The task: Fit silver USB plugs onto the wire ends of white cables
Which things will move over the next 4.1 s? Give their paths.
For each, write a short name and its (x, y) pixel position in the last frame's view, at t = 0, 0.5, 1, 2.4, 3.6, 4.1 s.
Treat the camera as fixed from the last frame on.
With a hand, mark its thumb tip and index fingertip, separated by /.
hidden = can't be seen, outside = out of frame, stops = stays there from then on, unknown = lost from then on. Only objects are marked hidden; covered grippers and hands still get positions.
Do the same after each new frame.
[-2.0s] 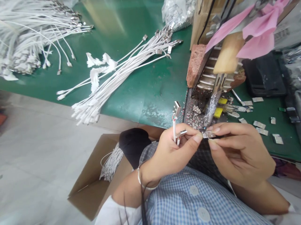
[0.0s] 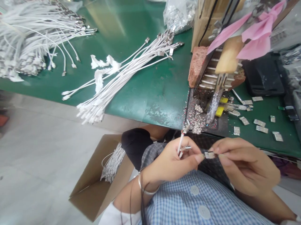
bunch of white cables with silver USB plugs: (181, 144) (196, 161) (191, 158) (189, 156) (188, 158) (189, 159)
silver USB plug: (210, 155) (207, 164) (210, 162) (205, 157) (205, 159) (205, 161)
left hand: (208, 159)/(197, 158) (208, 175)/(199, 173) (204, 166)/(196, 175) (199, 159)/(191, 171) (197, 160)/(194, 164) (198, 162)/(195, 167)
right hand: (219, 156)/(222, 160) (207, 160)/(209, 167) (212, 152)/(216, 164) (207, 152)/(213, 163) (205, 152)/(212, 164) (204, 153)/(212, 165)

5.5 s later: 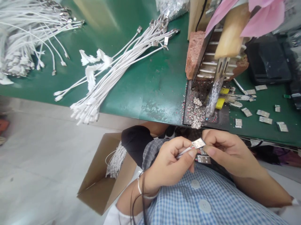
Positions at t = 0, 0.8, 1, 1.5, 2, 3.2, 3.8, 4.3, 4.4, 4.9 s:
bunch of white cables with silver USB plugs: (186, 151) (187, 150) (186, 149) (186, 136) (190, 127) (190, 125) (189, 126) (190, 131) (190, 131) (190, 127)
silver USB plug: (203, 151) (202, 151) (202, 149) (205, 134) (208, 123) (211, 121) (210, 121) (209, 125) (209, 125) (211, 121)
left hand: (198, 150)/(194, 156) (197, 150)/(194, 156) (197, 148)/(192, 155) (200, 133)/(193, 143) (200, 125)/(195, 134) (201, 123)/(196, 134) (200, 123)/(195, 134) (200, 128)/(196, 135) (200, 129)/(197, 135) (200, 125)/(197, 133)
right hand: (206, 147)/(214, 157) (202, 146)/(211, 156) (204, 145)/(209, 154) (212, 141)/(214, 145) (216, 134)/(220, 138) (217, 130)/(223, 136) (216, 134)/(221, 138) (217, 135)/(221, 140) (216, 136)/(221, 141) (217, 133)/(222, 137)

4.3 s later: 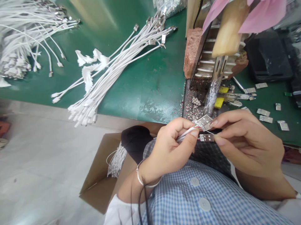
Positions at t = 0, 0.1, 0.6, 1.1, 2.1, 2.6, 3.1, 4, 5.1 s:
bunch of white cables with silver USB plugs: (188, 132) (188, 132) (189, 128) (188, 127) (189, 137) (187, 131) (189, 128) (190, 129) (190, 142)
silver USB plug: (208, 126) (208, 126) (209, 122) (210, 122) (209, 133) (206, 131) (209, 125) (210, 125) (210, 140)
left hand: (198, 130)/(195, 137) (198, 130)/(195, 137) (198, 127)/(195, 135) (199, 127)/(196, 135) (198, 135)/(195, 143) (197, 130)/(193, 138) (198, 127)/(194, 136) (198, 127)/(195, 136) (198, 141)/(195, 147)
right hand: (216, 136)/(220, 142) (215, 137)/(219, 142) (216, 133)/(221, 139) (217, 133)/(221, 139) (217, 140)/(220, 147) (214, 137)/(217, 144) (215, 130)/(219, 136) (216, 130)/(221, 135) (220, 148)/(223, 153)

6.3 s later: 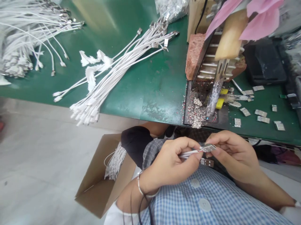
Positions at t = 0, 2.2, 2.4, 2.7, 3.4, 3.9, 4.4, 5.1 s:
bunch of white cables with silver USB plugs: (192, 153) (179, 136) (180, 137) (181, 137) stops
silver USB plug: (209, 154) (181, 130) (182, 131) (183, 131) (184, 130) stops
red-handled scissors: hidden hidden (240, 169) (216, 159) (216, 154) (216, 154) (213, 159) (218, 160)
left hand: (201, 155)/(200, 157) (185, 136)/(179, 139) (183, 136)/(180, 139) (184, 137)/(181, 139) (185, 137)/(183, 139) stops

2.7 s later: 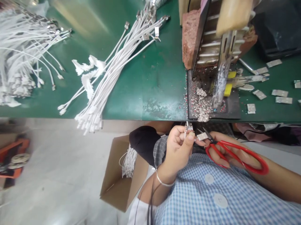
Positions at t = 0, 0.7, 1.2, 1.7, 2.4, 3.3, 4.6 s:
right hand: (236, 148)/(204, 147) (235, 135)/(208, 152) (233, 131)/(203, 151) (232, 138)/(205, 152) (219, 133)/(205, 153) (237, 137)/(211, 157) (235, 133)/(208, 155)

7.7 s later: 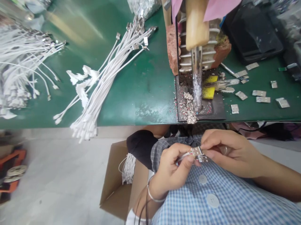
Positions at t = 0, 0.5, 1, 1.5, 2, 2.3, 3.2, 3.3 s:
bunch of white cables with silver USB plugs: (189, 154) (188, 155) (191, 156) (187, 154) (187, 152) (187, 152) (196, 162) (196, 162)
left hand: (193, 159)/(195, 158) (193, 158)/(194, 155) (191, 157)/(193, 153) (189, 156)/(190, 154) (190, 155)/(190, 151) (192, 155)/(192, 153) (206, 167)/(207, 167) (206, 168)/(205, 167)
right hand: (206, 151)/(205, 155) (206, 149)/(204, 153) (202, 148)/(203, 151) (202, 148)/(202, 152) (202, 147)/(203, 151) (205, 150)/(203, 150) (208, 152)/(186, 142) (206, 151)/(189, 146)

